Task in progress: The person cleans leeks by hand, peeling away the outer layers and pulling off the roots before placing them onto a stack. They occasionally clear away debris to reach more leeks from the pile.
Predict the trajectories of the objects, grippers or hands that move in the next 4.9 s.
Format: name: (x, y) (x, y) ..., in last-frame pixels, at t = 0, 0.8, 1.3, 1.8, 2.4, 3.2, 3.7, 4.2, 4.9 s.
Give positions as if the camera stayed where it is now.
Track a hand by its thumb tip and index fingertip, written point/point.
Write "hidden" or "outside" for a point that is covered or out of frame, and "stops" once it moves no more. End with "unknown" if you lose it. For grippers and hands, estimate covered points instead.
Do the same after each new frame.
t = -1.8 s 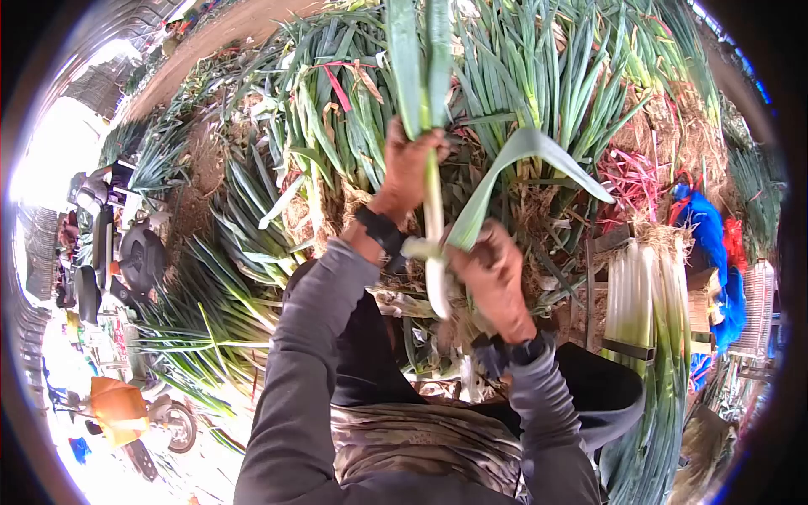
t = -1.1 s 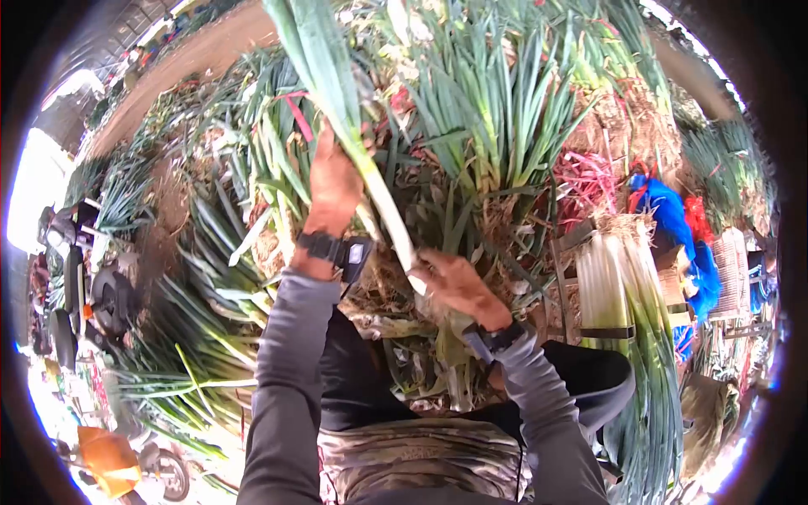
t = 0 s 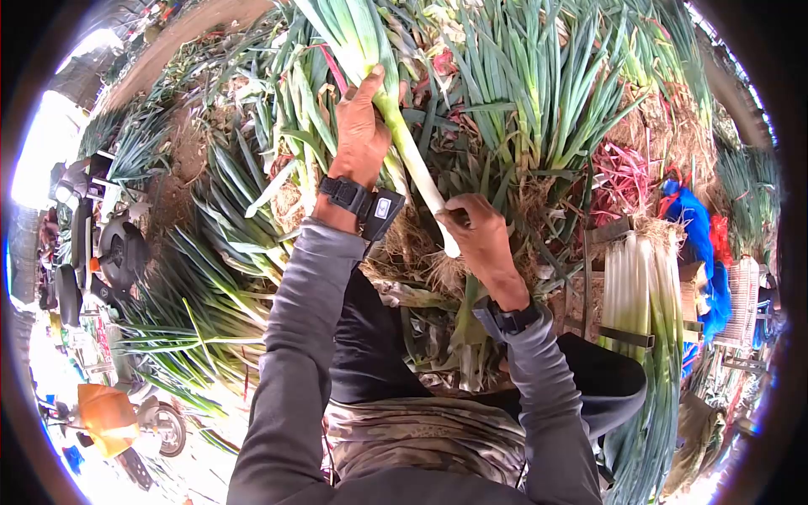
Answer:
leek with long white stalk: (391, 116) (389, 110) (455, 139) (446, 118) (354, 112) (375, 113) (379, 109) (377, 119) (385, 110)
left hand: (378, 71)/(376, 68) (385, 72)/(381, 69) (457, 112)/(445, 87) (455, 85)/(433, 69) (327, 86)/(309, 84) (347, 77)/(331, 76) (334, 67)/(361, 54) (330, 70)/(349, 65) (352, 68)/(372, 59)
right hand: (443, 215)/(453, 204) (483, 273)/(486, 269) (462, 169)/(472, 156) (524, 213)/(536, 212) (575, 240)/(577, 232) (475, 216)/(483, 219) (541, 232)/(535, 227) (482, 231)/(491, 218) (538, 218)/(533, 208)

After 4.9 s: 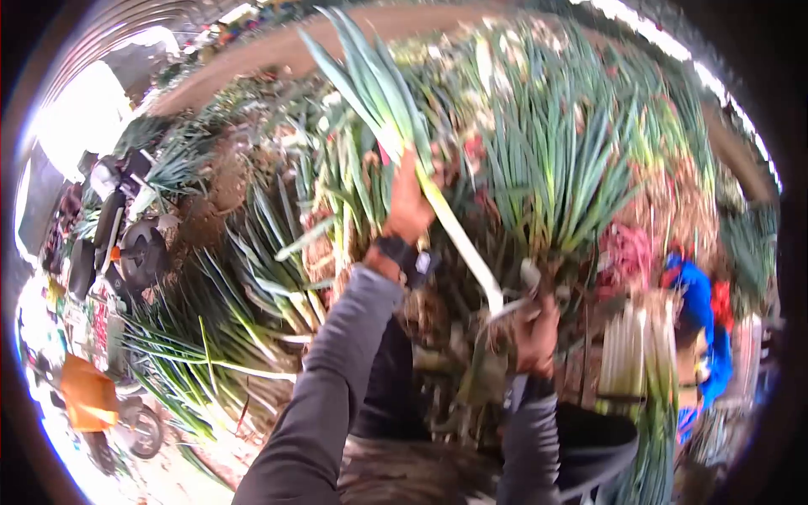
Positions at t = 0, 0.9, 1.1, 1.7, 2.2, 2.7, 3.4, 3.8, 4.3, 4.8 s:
leek with long white stalk: (428, 187) (422, 184) (418, 183) (488, 200) (512, 252) (503, 249) (484, 235) (437, 198) (431, 195) (426, 189)
left hand: (407, 147)/(423, 142) (403, 141)/(420, 137) (390, 140)/(404, 136) (468, 170)/(472, 168) (512, 216)/(524, 214) (502, 216)/(514, 208) (503, 205)/(497, 189) (453, 166)/(441, 149) (390, 136)/(419, 137) (402, 138)/(413, 135)
right hand: (542, 287)/(538, 278) (513, 293)/(510, 298) (542, 304)/(540, 306) (518, 269)/(513, 268) (530, 250)/(528, 244) (531, 255)/(533, 252) (511, 277)/(519, 272) (517, 325)/(525, 324) (466, 304)/(467, 301) (469, 304)/(469, 301)

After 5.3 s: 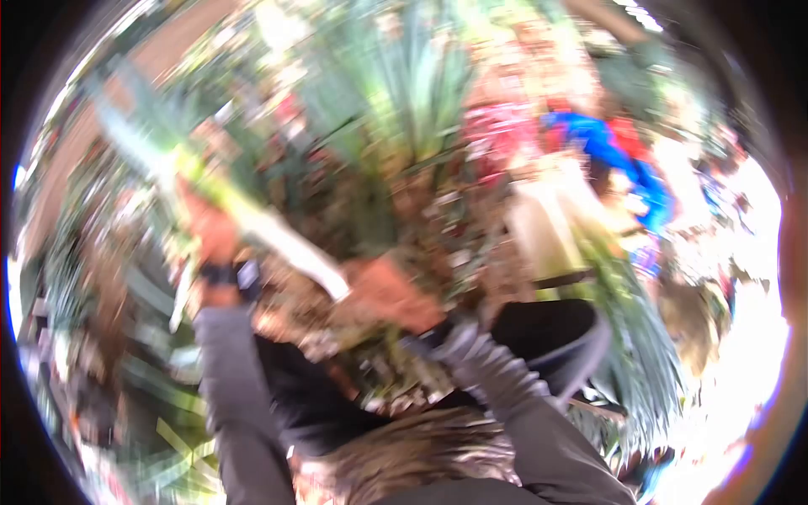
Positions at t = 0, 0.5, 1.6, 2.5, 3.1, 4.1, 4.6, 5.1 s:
leek with long white stalk: (234, 205) (220, 192) (225, 193) (233, 192) (220, 194) (214, 203) (253, 197) (264, 173)
left hand: (180, 181)/(192, 158) (184, 172)/(195, 153) (196, 166)/(218, 143) (173, 165)/(202, 146) (164, 180)/(203, 135) (146, 196)/(174, 176) (202, 174)/(210, 176) (230, 160)/(249, 155)
right hand: (338, 287)/(337, 276) (352, 290)/(352, 284) (354, 298)/(349, 291) (482, 180)/(473, 165) (315, 254)/(316, 259) (345, 297)/(346, 264) (392, 343)/(397, 362) (428, 354)/(410, 343)

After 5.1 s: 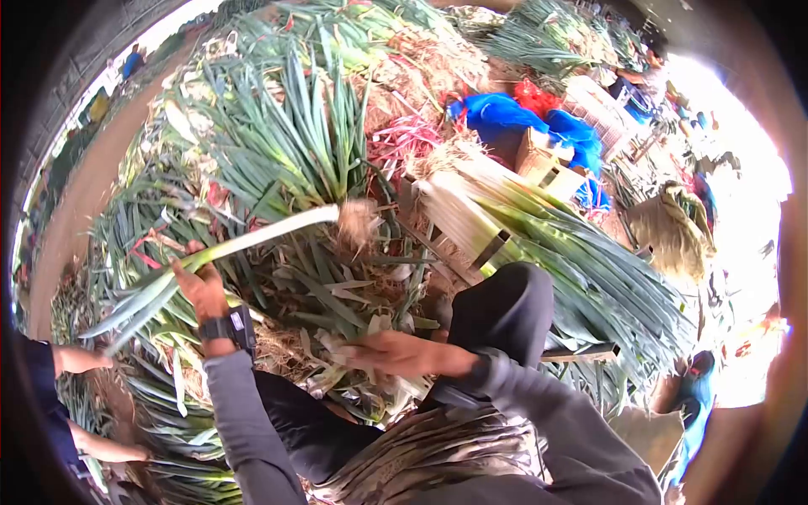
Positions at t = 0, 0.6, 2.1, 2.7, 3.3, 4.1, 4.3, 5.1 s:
leek with long white stalk: (202, 258) (540, 82) (508, 217) (499, 215) hidden hidden hidden hidden
thick leafy leek with roots: (215, 291) (215, 291) (215, 291) (215, 291) (212, 292) (207, 295) (229, 310) (215, 287)
left hand: (173, 255)/(186, 247) (407, 217)/(396, 180) (466, 192)/(465, 185) (464, 200)/(457, 193) (182, 255)/(190, 248) (160, 305)/(165, 298) (163, 302)/(168, 299) (182, 275)/(180, 259)
right hand: (350, 355)/(343, 353) (533, 89)/(520, 79) (516, 224)/(517, 212) (535, 237)/(531, 231) (282, 267)/(294, 265) (247, 325)/(257, 318) (278, 341)/(287, 337) (309, 347)/(302, 332)

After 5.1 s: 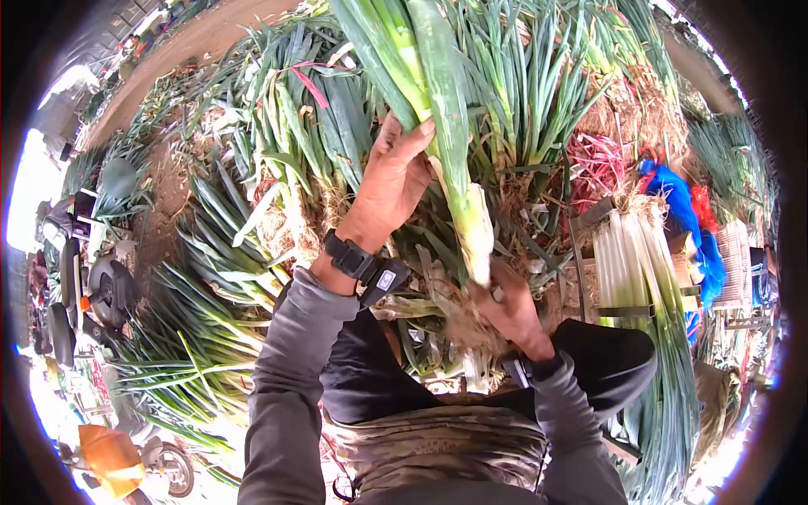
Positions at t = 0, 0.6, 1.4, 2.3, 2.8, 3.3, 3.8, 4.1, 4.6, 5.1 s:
thick leafy leek with roots: (448, 164) (360, 139) (340, 170) (391, 156) (331, 153) (320, 156) (327, 157) (329, 156) (329, 158) (332, 143)
left hand: (431, 124)/(432, 105) (340, 102)/(326, 94) (300, 130)/(300, 136) (364, 98)/(378, 97) (288, 89)/(308, 87) (264, 108)/(280, 108) (278, 108)/(286, 110) (282, 108)/(290, 111) (278, 113)/(282, 115) (254, 119)/(283, 107)
right hand: (475, 287)/(478, 268) (454, 194)/(447, 200) (480, 325)/(489, 320) (419, 139)/(410, 139) (458, 291)/(461, 292) (415, 260)/(416, 233) (424, 265)/(424, 258) (443, 287)/(446, 274) (446, 259)/(436, 247) (422, 234)/(448, 223)

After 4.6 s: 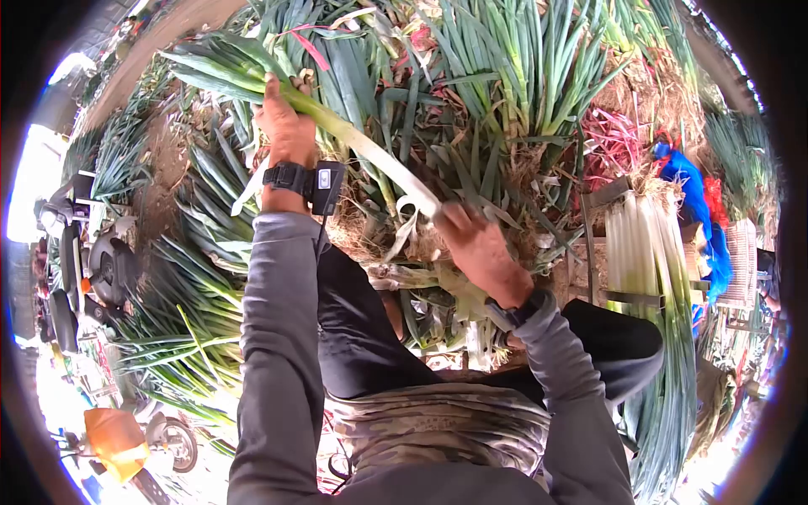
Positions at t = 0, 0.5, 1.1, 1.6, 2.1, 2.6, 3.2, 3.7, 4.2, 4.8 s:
thick leafy leek with roots: (328, 121) (331, 105) (326, 95) (321, 103) (328, 109) (340, 109) (356, 84) (411, 119) (329, 99) (317, 103)
left hand: (271, 75)/(276, 77) (244, 83)/(277, 69) (273, 62)/(291, 58) (258, 61)/(279, 56) (257, 68)/(282, 57) (269, 59)/(301, 36) (318, 49)/(333, 47) (383, 60)/(381, 53) (290, 59)/(275, 55) (277, 59)/(255, 59)
right hand: (452, 231)/(442, 218) (427, 204)/(456, 192) (434, 222)/(443, 219) (477, 211)/(479, 199) (433, 201)/(438, 200) (462, 201)/(457, 207) (462, 147)/(470, 124) (401, 115)/(408, 102) (474, 234)/(478, 228) (426, 244)/(421, 226)

